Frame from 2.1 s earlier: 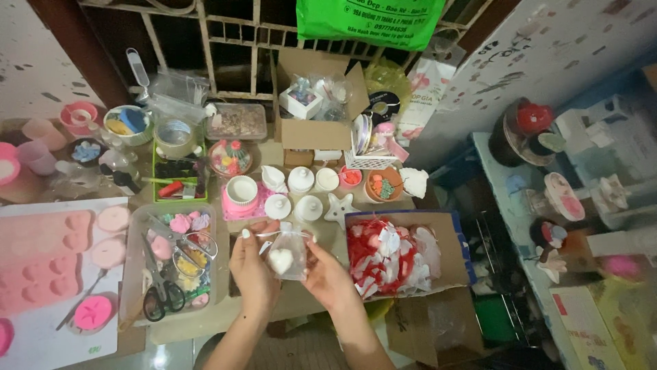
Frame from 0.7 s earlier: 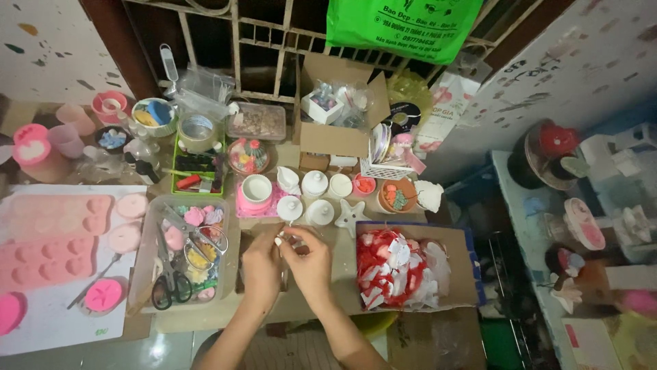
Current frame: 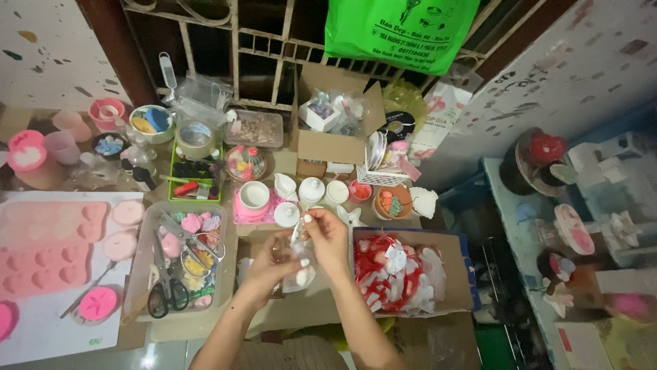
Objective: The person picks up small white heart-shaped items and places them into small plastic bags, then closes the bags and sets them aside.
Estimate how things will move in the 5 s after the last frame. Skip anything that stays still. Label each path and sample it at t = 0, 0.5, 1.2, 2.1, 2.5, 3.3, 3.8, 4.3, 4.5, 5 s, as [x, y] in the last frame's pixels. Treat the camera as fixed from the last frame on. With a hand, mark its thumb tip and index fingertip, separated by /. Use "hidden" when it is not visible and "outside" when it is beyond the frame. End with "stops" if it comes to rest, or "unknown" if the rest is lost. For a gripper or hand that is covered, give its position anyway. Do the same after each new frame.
sheer white drawstring pouch containing a heart: [300, 269] [301, 265] [302, 267] [299, 269] [298, 271] [281, 257] [284, 260] [284, 271] [273, 274] [237, 283]
left hand: [302, 265]/[293, 234] [301, 257]/[291, 231] [294, 245]/[299, 241] [292, 243]/[295, 247] [288, 240]/[290, 246] [249, 235]/[253, 232] [236, 236]/[241, 236] [250, 249]/[268, 242] [267, 259]/[262, 244] [236, 247]/[247, 244]
right hand: [306, 218]/[303, 216] [311, 224]/[309, 220] [304, 249]/[303, 246] [306, 253]/[304, 245] [307, 263]/[299, 251] [325, 249]/[324, 245] [328, 255]/[327, 254] [298, 224]/[293, 226] [285, 229]/[281, 226] [246, 245]/[241, 238]

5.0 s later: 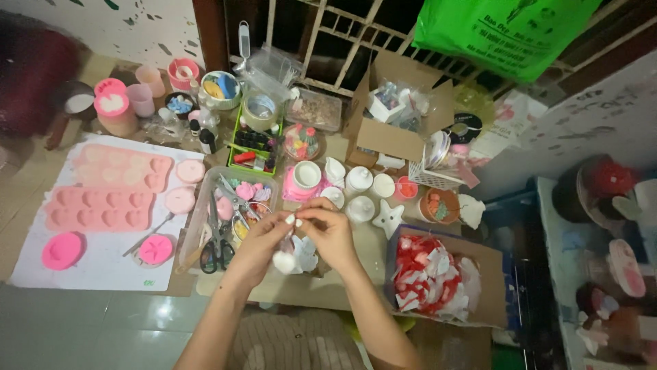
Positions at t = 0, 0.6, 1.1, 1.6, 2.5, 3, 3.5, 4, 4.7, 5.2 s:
sheer white drawstring pouch containing a heart: [286, 257] [234, 268] [222, 268] [226, 268] [266, 273] [273, 276] [274, 277] [281, 275] [358, 206] [324, 252]
white paper gift tag: hidden hidden hidden [296, 245] [305, 254] [303, 261] [309, 253] [311, 257] [340, 249] [348, 261]
left hand: [291, 223]/[300, 221] [239, 230]/[245, 231] [224, 231]/[231, 232] [229, 233]/[237, 232] [287, 241]/[293, 243] [293, 248]/[299, 246] [296, 241]/[305, 245] [303, 249]/[308, 244] [315, 283]/[315, 237] [328, 273]/[320, 230]
right hand: [300, 222]/[297, 215] [288, 261]/[296, 240] [295, 251]/[294, 237] [299, 245]/[299, 236] [311, 265]/[325, 259] [309, 272]/[327, 268] [312, 261]/[317, 242] [317, 247]/[320, 242] [350, 242]/[352, 241] [358, 245]/[358, 247]

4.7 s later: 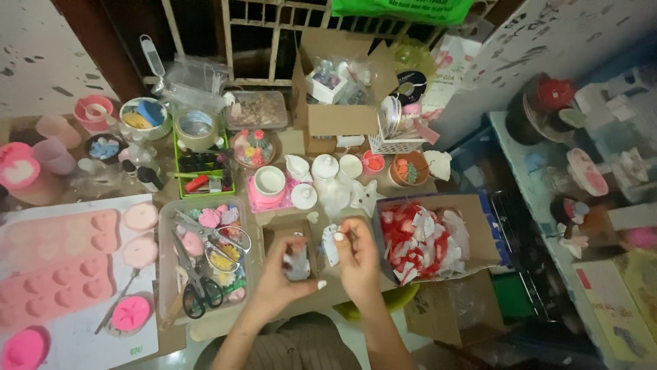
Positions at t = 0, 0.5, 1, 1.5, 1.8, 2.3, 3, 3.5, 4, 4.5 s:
sheer white drawstring pouch containing a heart: [335, 197] [317, 254] [309, 283] [314, 278] [306, 288] [307, 283] [298, 273] [296, 274] [304, 277] [300, 283]
white paper gift tag: [331, 245] [342, 256] [356, 255] [346, 258] [329, 276] [320, 275] [306, 275] [311, 274] [316, 274] hidden
left hand: [318, 286]/[303, 242] [327, 272]/[306, 234] [270, 262]/[333, 264] [332, 288]/[326, 271] [305, 263]/[312, 252] [312, 267]/[312, 248] [308, 266]/[293, 259] [309, 268]/[289, 254] [293, 270]/[302, 242] [299, 271]/[304, 251]
right hand: [338, 234]/[340, 233] [348, 238]/[347, 239] [362, 242]/[354, 234] [354, 244]/[353, 245] [341, 260]/[344, 259] [343, 263]/[345, 261] [317, 260]/[310, 251] [307, 268]/[300, 259] [317, 251]/[311, 241] [297, 262]/[293, 250]

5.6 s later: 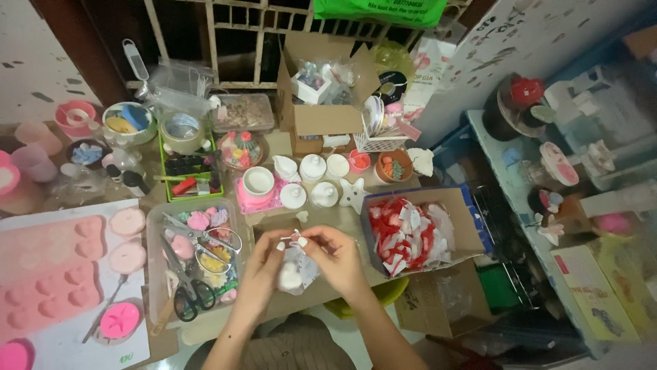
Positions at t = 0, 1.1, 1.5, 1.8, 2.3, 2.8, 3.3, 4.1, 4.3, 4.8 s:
sheer white drawstring pouch containing a heart: [293, 272] [298, 269] [299, 272] [297, 270] [295, 266] [295, 263] [294, 264] [288, 259] [290, 260] [289, 272]
white paper gift tag: [307, 269] [309, 268] [310, 270] [310, 267] hidden hidden hidden [306, 247] stops
left hand: [281, 250]/[290, 236] [292, 244]/[295, 239] [293, 247]/[293, 243] [291, 247]/[290, 243] [288, 243]/[286, 240] [287, 245]/[285, 239] [283, 244]/[283, 238] [265, 235]/[267, 234] [263, 236]/[265, 235] [257, 241]/[264, 240]
right hand: [303, 244]/[300, 237] [302, 246]/[300, 241] [305, 239]/[302, 237] [310, 242]/[301, 234] [305, 245]/[297, 233] [304, 239]/[301, 226] [299, 249]/[292, 242] [300, 276]/[305, 268] [306, 274]/[305, 268] [321, 267]/[321, 264]

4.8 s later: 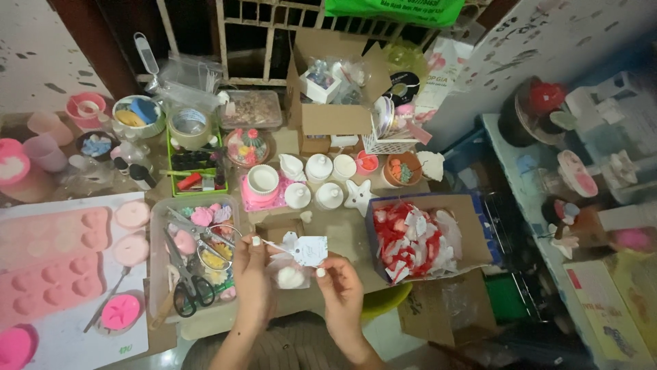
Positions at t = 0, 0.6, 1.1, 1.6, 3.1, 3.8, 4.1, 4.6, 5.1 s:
sheer white drawstring pouch containing a heart: [289, 272] [288, 270] [370, 263] [389, 239] hidden hidden hidden hidden hidden
white paper gift tag: [311, 251] [308, 267] [379, 257] [391, 222] hidden hidden hidden hidden hidden
sheer white drawstring pouch: hidden hidden hidden hidden [285, 251] [317, 242] [327, 240] [351, 232] [357, 225]
small white heart: hidden hidden hidden hidden [318, 219] [337, 210] [340, 208] [350, 230] [352, 232]
left hand: [257, 241]/[264, 240] [254, 244]/[257, 241] [342, 249]/[342, 244] [334, 258]/[327, 250] [269, 256]/[275, 247] [308, 225]/[319, 217] [325, 218]/[331, 208] [343, 211]/[352, 208] [337, 202]/[340, 200]
right hand: [321, 271]/[321, 268] [327, 287]/[329, 288] [377, 271]/[394, 252] [438, 240]/[448, 245] [330, 233]/[325, 202] [350, 227]/[334, 195] [350, 226]/[343, 199] [364, 222]/[360, 218] [367, 233]/[384, 209]

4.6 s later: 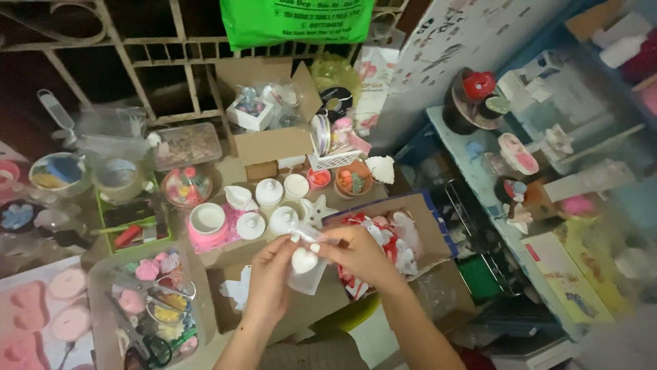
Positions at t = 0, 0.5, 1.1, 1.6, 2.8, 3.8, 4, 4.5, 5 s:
sheer white drawstring pouch: [305, 263] [310, 255] [305, 258] [298, 261] [289, 255] [301, 278] [302, 282] [300, 277] [301, 272]
small white heart: [304, 261] [306, 263] [303, 266] [297, 272] hidden [298, 288] [300, 290] [299, 283] [298, 277]
left hand: [294, 243]/[303, 237] [287, 234]/[290, 231] [280, 238]/[284, 236] [259, 240]/[270, 245] [302, 249]/[300, 234] [289, 263]/[298, 240] [299, 258]/[301, 256] [294, 253]/[296, 248] [294, 254]/[296, 247]
right hand: [315, 251]/[312, 247] [321, 261]/[334, 233] [321, 253]/[323, 234] [338, 245]/[336, 236] [305, 250]/[301, 233] [311, 250]/[305, 245] [309, 252]/[309, 240] [313, 261]/[304, 239] [315, 252]/[303, 243]

